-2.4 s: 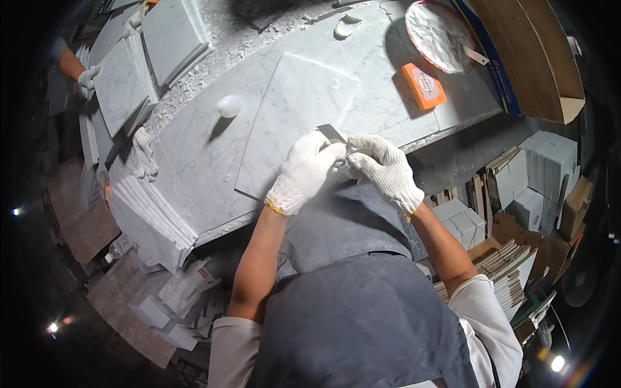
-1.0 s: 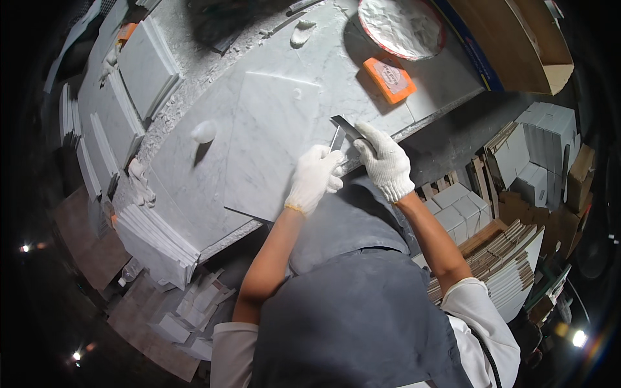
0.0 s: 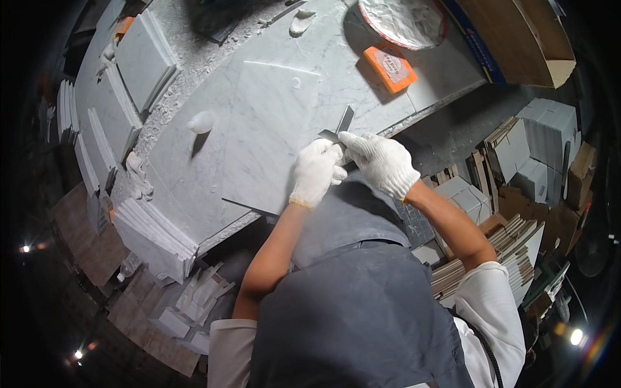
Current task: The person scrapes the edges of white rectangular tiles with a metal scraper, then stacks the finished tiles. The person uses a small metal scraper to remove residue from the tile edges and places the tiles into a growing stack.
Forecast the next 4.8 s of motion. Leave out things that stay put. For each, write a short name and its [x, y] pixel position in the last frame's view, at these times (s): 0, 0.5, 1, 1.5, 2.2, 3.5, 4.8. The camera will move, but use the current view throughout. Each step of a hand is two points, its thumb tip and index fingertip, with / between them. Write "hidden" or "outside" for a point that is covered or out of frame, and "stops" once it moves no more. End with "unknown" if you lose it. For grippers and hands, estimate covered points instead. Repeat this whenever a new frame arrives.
flat metal scraper: [334, 138] [339, 130] [339, 126] [360, 122] [378, 114] [407, 128] [326, 76]
thin metal blade: [344, 122] [347, 123] [347, 122] [353, 138] hidden hidden hidden
left hand: [340, 147]/[342, 151] [338, 147]/[340, 149] [337, 144]/[339, 147] [328, 148]/[334, 140] [322, 136]/[321, 127] [294, 77]/[265, 50] [358, 168]/[348, 143]
right hand: [357, 143]/[342, 130] [353, 146]/[349, 127] [353, 146]/[350, 128] [371, 140]/[368, 122] [379, 135]/[378, 120] [409, 145]/[410, 128] [344, 92]/[343, 73]

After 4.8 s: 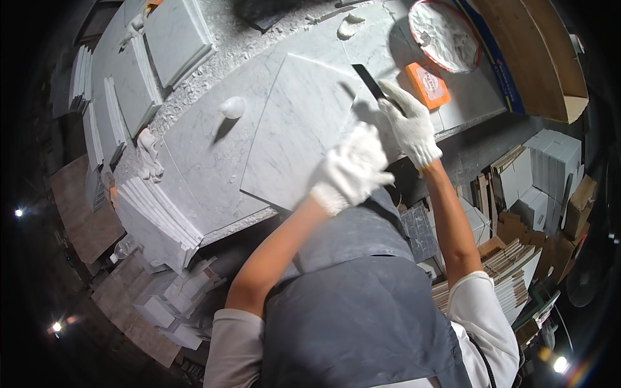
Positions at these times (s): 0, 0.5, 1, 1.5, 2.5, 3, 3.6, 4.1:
flat metal scraper: [369, 82] [339, 74] [332, 75] [331, 72] [333, 83] [342, 119] [414, 124] [370, 154]
left hand: [384, 177]/[376, 151] [335, 156]/[335, 137] [332, 154]/[336, 139] [331, 150]/[333, 139] [330, 152]/[334, 137] [325, 148]/[321, 131] [405, 182]/[396, 148] [384, 153]/[377, 169]
right hand: [381, 101]/[382, 83] [356, 88]/[347, 76] [353, 87]/[342, 76] [356, 78]/[340, 70] [373, 80]/[347, 72] [375, 117]/[355, 107] [423, 146]/[417, 132] [393, 168]/[390, 163]

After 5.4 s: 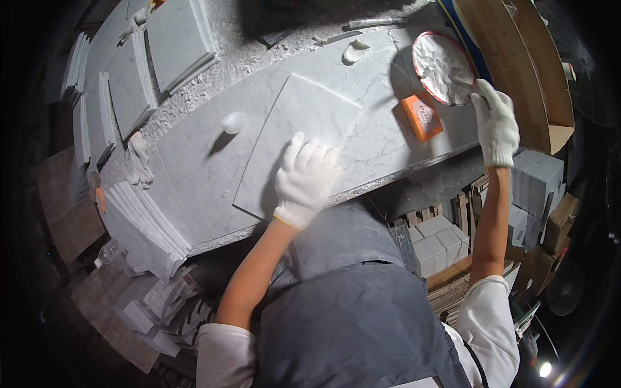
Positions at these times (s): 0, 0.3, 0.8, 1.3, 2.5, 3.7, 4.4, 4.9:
white marble tile: [296, 141] [296, 141] [297, 141] [298, 141] [296, 149] [293, 147] [298, 149] [312, 161]
flat metal scraper: [466, 83] [368, 133] [368, 133] [368, 133] hidden [435, 127] [453, 91] [453, 91]
small whitish sanding pad: [355, 51] [355, 51] [355, 51] [359, 57] [340, 111] [368, 73] stops
left hand: [332, 166]/[335, 148] [312, 167]/[318, 150] [315, 167]/[318, 152] [316, 165]/[320, 150] [297, 164]/[292, 154] [341, 158]/[343, 139] [254, 193]/[240, 178] [276, 205]/[259, 195]
right hand: [475, 96]/[478, 86] [459, 97]/[457, 84] [382, 115]/[383, 97] [360, 56]/[362, 49] [348, 112]/[345, 113] [450, 127]/[447, 114] [427, 155]/[428, 142] [324, 215]/[331, 225]

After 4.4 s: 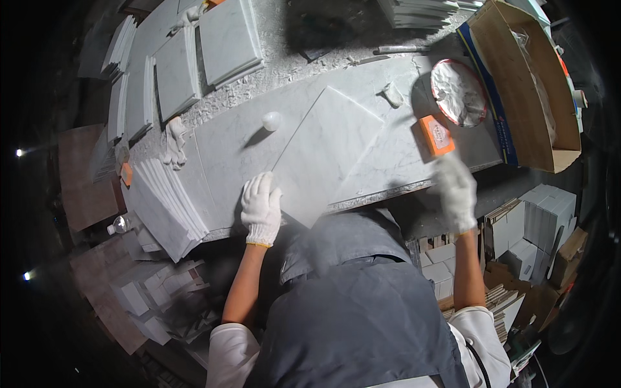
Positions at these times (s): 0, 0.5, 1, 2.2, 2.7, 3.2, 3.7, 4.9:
white marble tile: [325, 155] [336, 167] [354, 165] [276, 19] [280, 18] [273, 15] [353, 37] outside
left hand: [279, 189]/[269, 172] [298, 203]/[283, 192] [317, 202]/[317, 200] [234, 141]/[225, 134] [233, 141]/[225, 134] [233, 141]/[225, 133] [232, 133]/[223, 127] [250, 214]/[245, 215]
right hand: [439, 169]/[440, 158] [341, 218]/[346, 229] [376, 210]/[375, 205] [305, 20]/[305, 31] [306, 19]/[309, 29] [299, 19]/[298, 25] [389, 67]/[391, 79] outside

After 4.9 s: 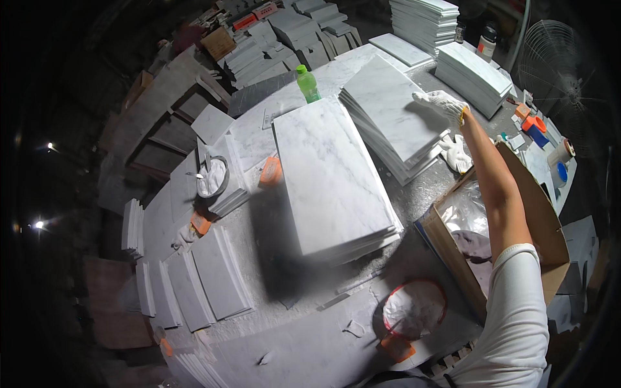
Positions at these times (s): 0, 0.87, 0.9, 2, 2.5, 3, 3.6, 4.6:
left hand: outside outside outside outside/[277, 387] outside outside outside [202, 386]/[198, 381]
right hand: [415, 100]/[419, 108] [469, 78]/[471, 81] [469, 83]/[472, 88] outside/[395, 385] outside outside [200, 339]/[194, 323] [184, 303]/[179, 289]

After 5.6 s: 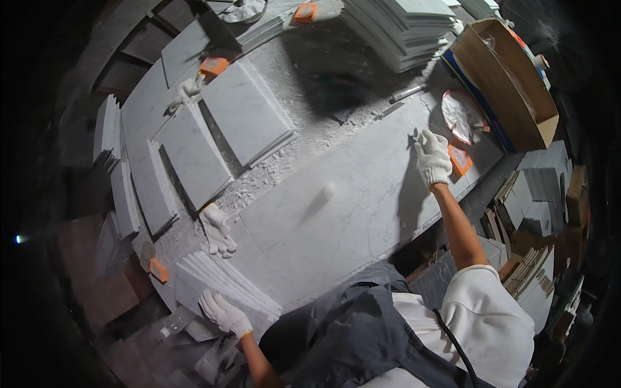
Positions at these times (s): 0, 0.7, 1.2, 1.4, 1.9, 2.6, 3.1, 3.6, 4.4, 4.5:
small whitish sanding pad: [417, 137] [422, 135] [418, 135] [378, 87] [180, 152] [187, 147] [184, 147] [232, 104] [195, 142] [191, 144]
right hand: [418, 145]/[425, 133] [429, 132]/[434, 123] [418, 133]/[425, 122] [384, 94]/[381, 83] [186, 151]/[183, 148] [192, 145]/[192, 143] [186, 146]/[195, 144] [240, 108]/[233, 102] [200, 143]/[200, 141] [193, 142]/[195, 140]

